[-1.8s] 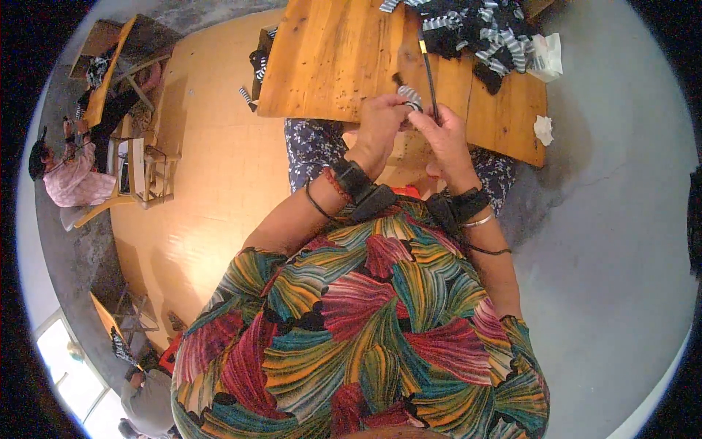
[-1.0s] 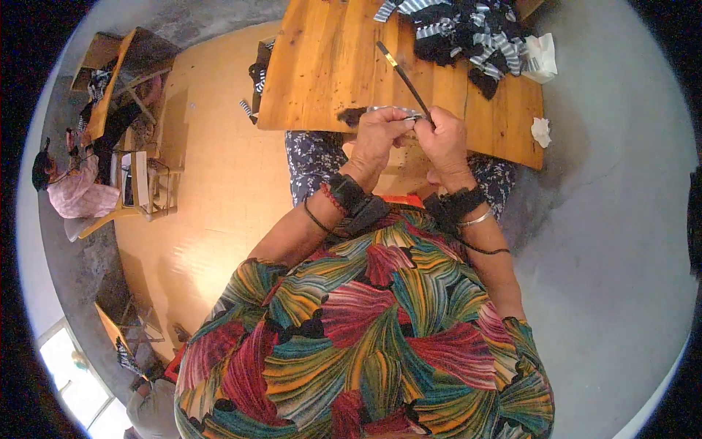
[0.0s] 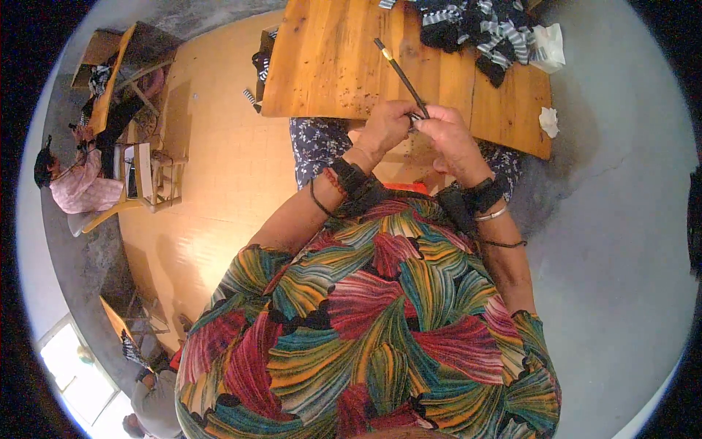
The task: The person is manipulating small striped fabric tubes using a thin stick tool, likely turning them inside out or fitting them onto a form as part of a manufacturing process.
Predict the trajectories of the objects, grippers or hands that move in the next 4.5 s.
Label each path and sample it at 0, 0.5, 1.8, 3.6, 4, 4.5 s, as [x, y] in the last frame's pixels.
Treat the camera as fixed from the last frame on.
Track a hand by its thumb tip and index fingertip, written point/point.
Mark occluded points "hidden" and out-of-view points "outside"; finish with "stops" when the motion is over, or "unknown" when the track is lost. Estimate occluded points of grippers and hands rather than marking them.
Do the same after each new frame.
black and white striped fabric tube: [414, 119] [405, 110] hidden [420, 101] stops
thin black stick with gold band: [404, 80] [400, 78] [413, 81] [434, 71] [439, 68] [449, 91]
left hand: [408, 120]/[419, 115] [403, 118]/[409, 115] [410, 119]/[420, 112] [414, 107]/[417, 101] [410, 95]/[413, 90] [408, 101]/[410, 95]
right hand: [418, 121]/[413, 127] [420, 117]/[427, 117] [418, 122]/[413, 125] [430, 110]/[428, 110] [427, 108]/[426, 107] [434, 102]/[432, 101]

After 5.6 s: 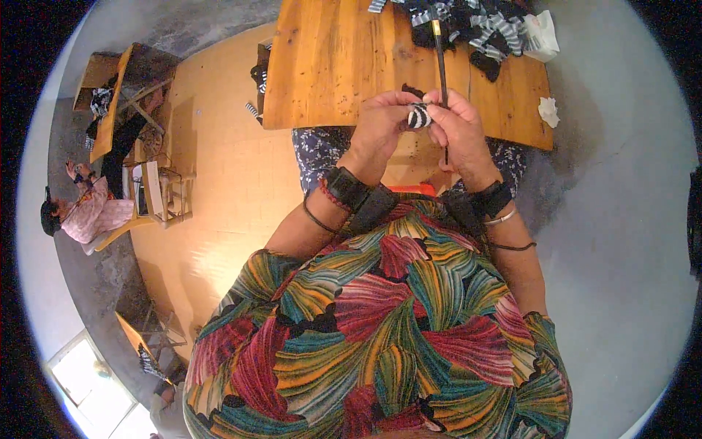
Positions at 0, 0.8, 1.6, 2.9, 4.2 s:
black and white striped fabric tube: [418, 113] [421, 106] [412, 107] [410, 117] [362, 82]
thin black stick with gold band: [443, 83] [449, 88] [438, 83] [425, 93] [424, 108]
left hand: [414, 107]/[418, 101] [408, 99]/[406, 95] [410, 108]/[412, 99] [409, 114]/[418, 106] [326, 55]/[345, 59]
right hand: [432, 108]/[426, 103] [432, 106]/[433, 99] [425, 109]/[424, 94] [427, 123]/[421, 122] [438, 130]/[432, 135]

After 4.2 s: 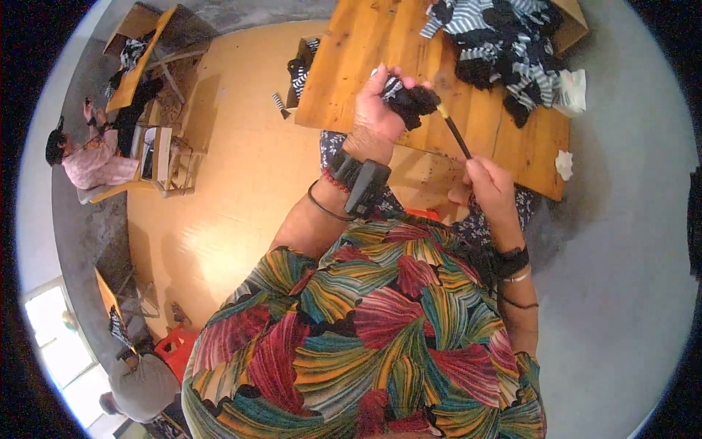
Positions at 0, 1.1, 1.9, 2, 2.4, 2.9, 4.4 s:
black and white striped fabric tube: [407, 101] [405, 86] [405, 86] [407, 88] [413, 101] [414, 95] [422, 96]
thin black stick with gold band: [460, 139] [442, 142] [434, 134] hidden hidden hidden hidden
left hand: [380, 65]/[397, 75] [423, 84]/[435, 103] [436, 86]/[433, 72] [440, 95]/[436, 81] [405, 69]/[419, 63] [431, 71]/[426, 62] [452, 92]/[463, 92]
right hand: [469, 163]/[461, 166] [446, 148]/[443, 164] [438, 143]/[431, 154] [431, 137]/[425, 147] [434, 133]/[429, 140] [438, 143]/[436, 157] [447, 151]/[448, 166]

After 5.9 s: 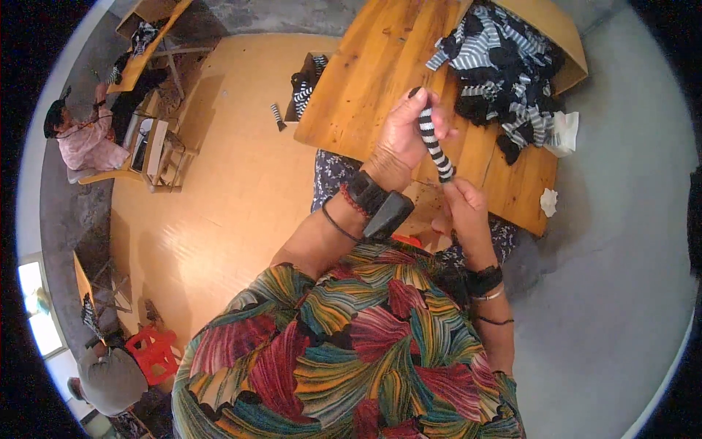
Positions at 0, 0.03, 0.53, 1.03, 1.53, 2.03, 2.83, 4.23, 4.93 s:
left hand: [418, 91]/[436, 100] [417, 89]/[433, 98] [439, 109]/[434, 94] [427, 97]/[447, 99] [437, 98]/[446, 97] [447, 118]/[439, 98] [420, 93]/[436, 99] [427, 94]/[421, 88] [409, 85]/[416, 88]
right hand: [447, 187]/[441, 196] [447, 189]/[442, 199] [448, 187]/[442, 199] [450, 176]/[442, 188] [451, 193]/[450, 205] [447, 180]/[439, 191] [449, 192]/[443, 204] [444, 186]/[437, 200] [454, 200]/[450, 214]

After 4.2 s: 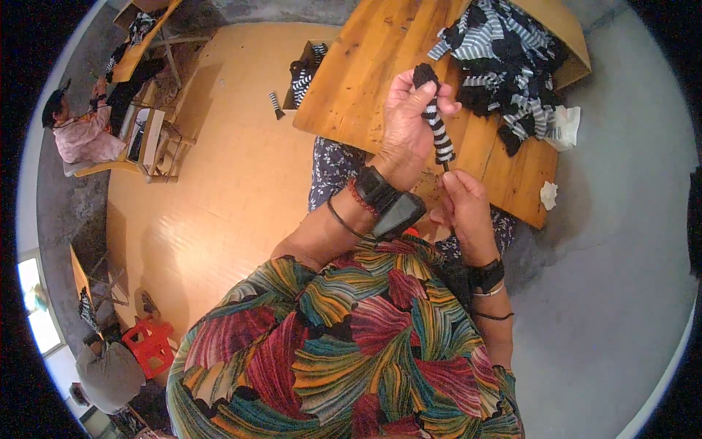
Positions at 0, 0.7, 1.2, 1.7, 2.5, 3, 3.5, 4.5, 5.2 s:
black and white striped fabric tube: [433, 117] [426, 118] [441, 124] [449, 118] [438, 119] [442, 120] [446, 114] [448, 111] [439, 107]
left hand: [432, 81]/[426, 75] [414, 71]/[421, 75] [438, 93]/[444, 96] [434, 81]/[453, 86] [420, 82]/[436, 93] [424, 86]/[441, 98] [446, 90]/[441, 77] [449, 78]/[449, 66] [434, 78]/[444, 69]
right hand: [447, 175]/[440, 189] [457, 189]/[453, 203] [449, 170]/[439, 184] [462, 173]/[452, 184] [454, 171]/[448, 188] [453, 170]/[445, 182] [460, 163]/[457, 173] [455, 166]/[451, 180] [454, 151]/[458, 167]

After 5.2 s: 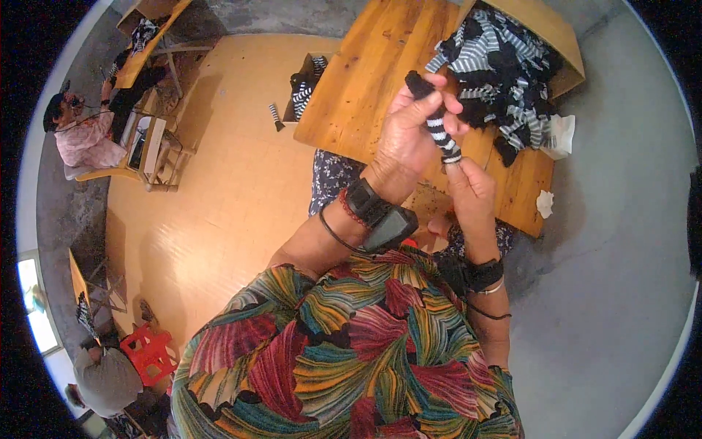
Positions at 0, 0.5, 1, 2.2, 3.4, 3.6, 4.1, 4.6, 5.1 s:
black and white striped fabric tube: [435, 121] [437, 126] [427, 129] [447, 123] [446, 106] [443, 106] [455, 123] [451, 126] [452, 148]
left hand: [431, 93]/[440, 84] [437, 98]/[453, 113] [427, 96]/[430, 86] [412, 90]/[412, 91] [438, 82]/[442, 77] [422, 75]/[435, 66] [429, 87]/[439, 90] [409, 95]/[426, 80] [443, 147]/[447, 127]
right hand: [451, 163]/[455, 179] [451, 172]/[447, 188] [442, 177]/[439, 191] [450, 177]/[440, 190] [446, 161]/[434, 173] [452, 163]/[443, 177] [457, 179]/[448, 192] [467, 182]/[463, 194] [474, 193]/[474, 206]

